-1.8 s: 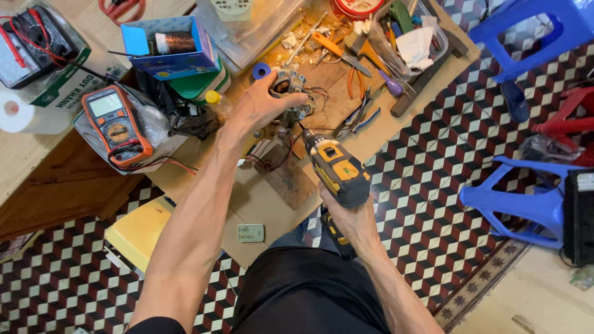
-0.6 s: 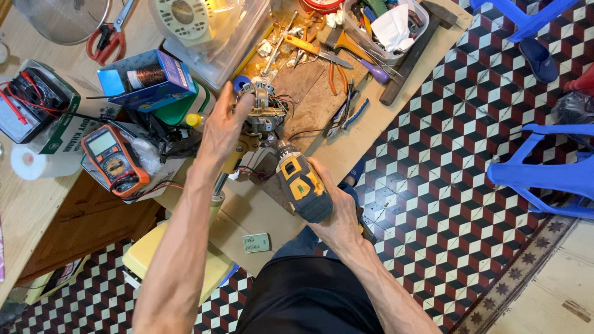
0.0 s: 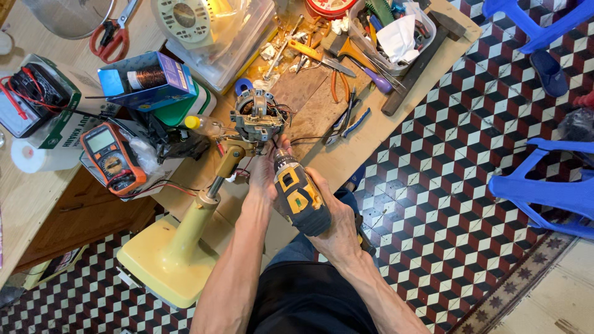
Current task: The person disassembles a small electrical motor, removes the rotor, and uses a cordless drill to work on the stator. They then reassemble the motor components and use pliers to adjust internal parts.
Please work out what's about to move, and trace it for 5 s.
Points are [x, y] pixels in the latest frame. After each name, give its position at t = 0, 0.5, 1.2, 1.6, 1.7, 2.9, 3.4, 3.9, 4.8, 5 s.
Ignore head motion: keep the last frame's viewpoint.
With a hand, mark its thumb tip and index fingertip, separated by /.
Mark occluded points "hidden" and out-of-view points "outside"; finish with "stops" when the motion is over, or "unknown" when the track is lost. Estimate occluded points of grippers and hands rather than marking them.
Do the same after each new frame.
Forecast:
yellow and black cordless drill: [301, 197] [305, 187] [380, 192] [403, 47] [409, 1] outside stops
round metal motor end cover: [261, 123] [261, 123] [261, 123] [261, 123] [261, 123] [257, 88] [257, 83] [257, 85] [262, 88] [263, 89]
fan motor housing with copper stator: [254, 106] [254, 106] [254, 106] [254, 106] [254, 106] [246, 82] stops
left hand: [270, 141]/[278, 137] [276, 134]/[283, 129] [252, 152]/[259, 151] [252, 165]/[273, 162] [252, 165]/[278, 164] [286, 89]/[229, 80] [278, 87]/[226, 72] [275, 96]/[225, 77] [279, 86]/[234, 78] [278, 85]/[234, 77]
right hand: [293, 214]/[310, 168] [303, 204]/[311, 161] [363, 208]/[370, 193] [387, 60]/[387, 54] [405, 7]/[398, 7] [250, 50]/[263, 59] [248, 79]/[235, 82] [225, 70]/[258, 75] [229, 70]/[263, 77] [230, 71]/[260, 79]

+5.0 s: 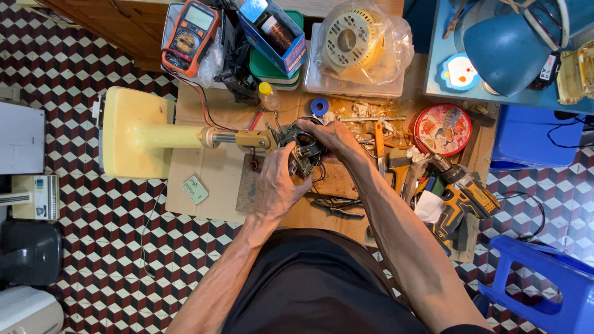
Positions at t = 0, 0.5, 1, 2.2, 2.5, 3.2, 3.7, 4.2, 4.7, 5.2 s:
round metal motor end cover: [303, 156] [301, 154] [300, 155] [298, 160] [297, 160] [298, 163] [300, 170] [299, 172] [303, 173] [307, 177]
left hand: [310, 175]/[293, 142] [310, 175]/[287, 143] [307, 175]/[286, 142] [305, 189]/[284, 155] [310, 194]/[289, 163] [313, 197]/[296, 175] [319, 212]/[301, 193] [314, 220]/[303, 205] [293, 209]/[289, 209] [282, 180]/[296, 177]
right hand: [302, 122]/[313, 144] [301, 120]/[314, 143] [300, 120]/[312, 143] [300, 120]/[311, 143] [300, 119]/[310, 142] [316, 179]/[312, 173] [316, 183]/[311, 173] [311, 193]/[315, 173] [321, 189]/[323, 164] [328, 189]/[323, 167]

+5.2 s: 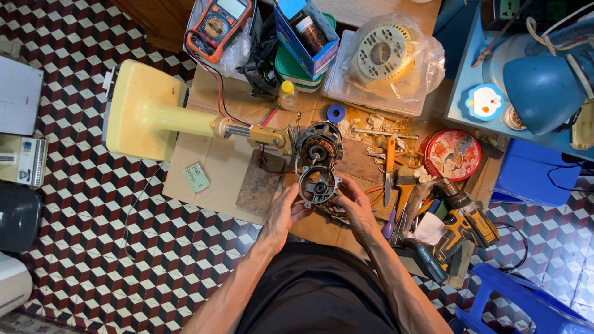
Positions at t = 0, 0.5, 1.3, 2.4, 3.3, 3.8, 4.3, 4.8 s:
fan motor housing with copper stator: [320, 144] [320, 144] [320, 144] [320, 144] [314, 153] stops
metal rotor with shaft: [317, 154] [317, 154] [317, 154] [307, 163] [306, 162] [308, 163] [307, 167] [307, 172]
left hand: [293, 186]/[307, 184] [299, 189]/[305, 193] [311, 197]/[315, 195] [279, 159]/[283, 160] [292, 157]/[298, 181] [301, 151]/[312, 182] stops
right hand: [337, 200]/[334, 178] [338, 199]/[334, 189] [348, 199]/[342, 181] [295, 175]/[308, 187] [298, 173]/[301, 186] [300, 172]/[301, 189] [299, 182]/[297, 196] [300, 191]/[296, 204]

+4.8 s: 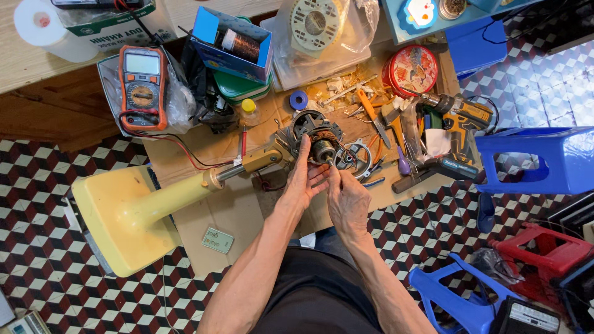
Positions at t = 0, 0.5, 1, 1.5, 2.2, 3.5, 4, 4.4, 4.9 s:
metal rotor with shaft: [324, 151] [324, 151] [327, 152] [328, 151] [329, 153] [328, 145] [334, 154] [342, 167] [369, 197]
left hand: [304, 143]/[322, 159] [302, 143]/[315, 153] [305, 146]/[317, 152] [309, 146]/[320, 154] [309, 146]/[323, 154] [309, 130]/[320, 148] [309, 132]/[322, 146] [308, 135]/[316, 144] [296, 143]/[317, 155]
right hand: [333, 170]/[335, 184] [335, 171]/[334, 181] [342, 174]/[334, 179] [349, 174]/[340, 183] [385, 171]/[361, 175] [320, 147]/[341, 138] [326, 156]/[348, 148] [337, 174]/[355, 165] [378, 216]/[389, 190]

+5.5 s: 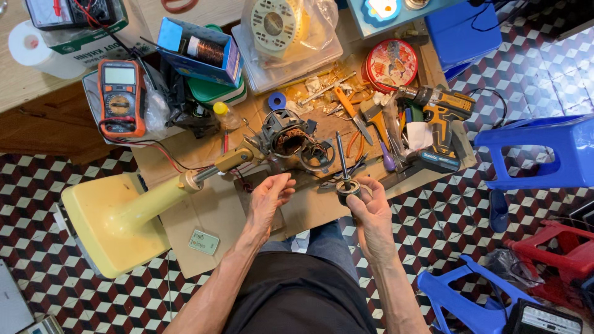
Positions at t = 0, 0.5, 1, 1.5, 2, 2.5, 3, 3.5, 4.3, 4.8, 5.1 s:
metal rotor with shaft: [347, 186] [345, 148] [335, 145] [330, 151] stops
small crumpled white tissue: [381, 98] [381, 98] [381, 98] [379, 96] [384, 94] [374, 156] [337, 193] [357, 208] [329, 228] hidden hidden
metal tweezers: hidden hidden [398, 145] [398, 145] [398, 145] [398, 145] [398, 145] [398, 145] [389, 157] [333, 214] [325, 229]
left hand: [284, 176]/[289, 177] [272, 203]/[275, 205] [271, 207]/[274, 211] [273, 209]/[277, 211] [295, 189]/[298, 189] [368, 161]/[374, 144] [338, 207]/[332, 168] [358, 210]/[358, 196] [331, 231]/[330, 217] [339, 226]/[340, 229] [331, 251]/[320, 251]
right hand: [352, 200]/[361, 180] [339, 151]/[355, 144] [331, 146]/[344, 134] [378, 100]/[382, 100] [378, 102]/[379, 107] [377, 163]/[368, 167] [344, 187]/[329, 187] [373, 198]/[348, 213] [390, 172]/[390, 174] [343, 246]/[337, 247] [347, 263]/[342, 254]

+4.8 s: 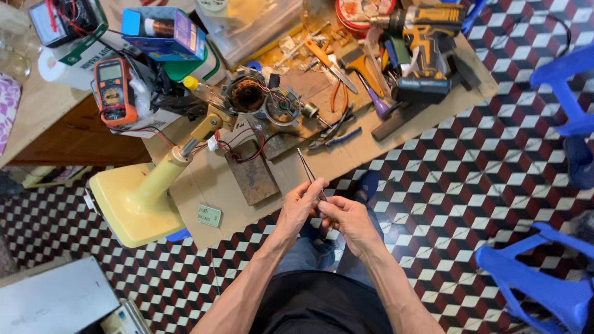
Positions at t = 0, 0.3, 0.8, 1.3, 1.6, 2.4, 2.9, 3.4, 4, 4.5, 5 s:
round metal motor end cover: [282, 107] [282, 107] [282, 107] [282, 107] [282, 107] [282, 107] [285, 92] [280, 83] [272, 80] [251, 72] [246, 70]
fan motor housing with copper stator: [245, 91] [245, 91] [245, 91] [245, 91] [245, 91] [245, 91] [245, 91] [249, 73] [250, 72] [250, 76] [250, 71]
small crumpled white tissue: hidden hidden hidden [233, 151] [223, 126] [253, 118] [242, 125] hidden hidden hidden hidden
metal tweezers: [309, 173] [303, 190] [354, 228] [352, 198] [345, 187] [332, 90] [331, 99] [341, 93] [335, 89] [331, 86] [325, 79]
left hand: [316, 184]/[324, 190] [309, 211]/[302, 214] [341, 239]/[338, 227] [248, 155]/[228, 129] [242, 129]/[221, 107] [264, 113]/[264, 110] [249, 118]/[250, 116] [252, 105]/[223, 62] [256, 95]/[220, 57] [259, 103]/[225, 51] [259, 100]/[212, 45]
right hand: [325, 205]/[321, 208] [322, 220]/[323, 213] [345, 234]/[342, 229] [354, 200]/[352, 192] [348, 187]/[345, 182] [320, 100]/[321, 89] [308, 97]/[307, 88] [314, 87]/[314, 91] [308, 83]/[312, 92] [292, 77]/[301, 86] [291, 71]/[300, 80]

